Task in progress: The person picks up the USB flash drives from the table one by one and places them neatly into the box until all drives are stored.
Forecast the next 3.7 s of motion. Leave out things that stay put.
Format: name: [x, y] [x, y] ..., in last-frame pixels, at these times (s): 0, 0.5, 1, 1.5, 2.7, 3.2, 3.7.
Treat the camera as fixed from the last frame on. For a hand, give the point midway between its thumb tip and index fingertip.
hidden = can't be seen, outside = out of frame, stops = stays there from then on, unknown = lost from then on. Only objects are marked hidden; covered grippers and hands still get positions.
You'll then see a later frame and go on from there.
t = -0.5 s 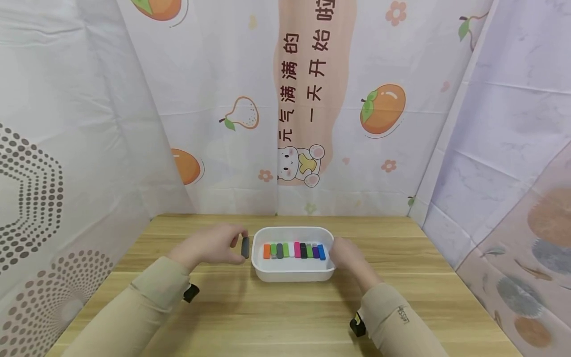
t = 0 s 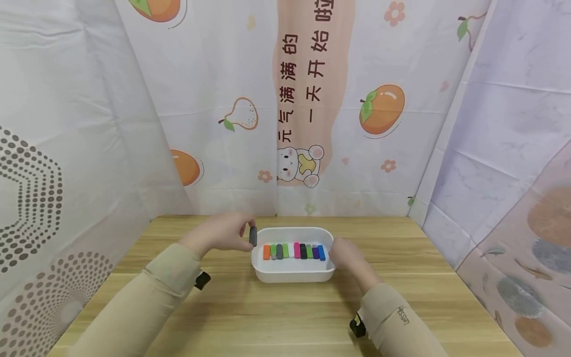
dark gray USB flash drive: [253, 236] [265, 231] [268, 233] [272, 250] [276, 265] [272, 265] hidden
left hand: [250, 242] [260, 237] [265, 241] [268, 256] [267, 268] [262, 266] unknown

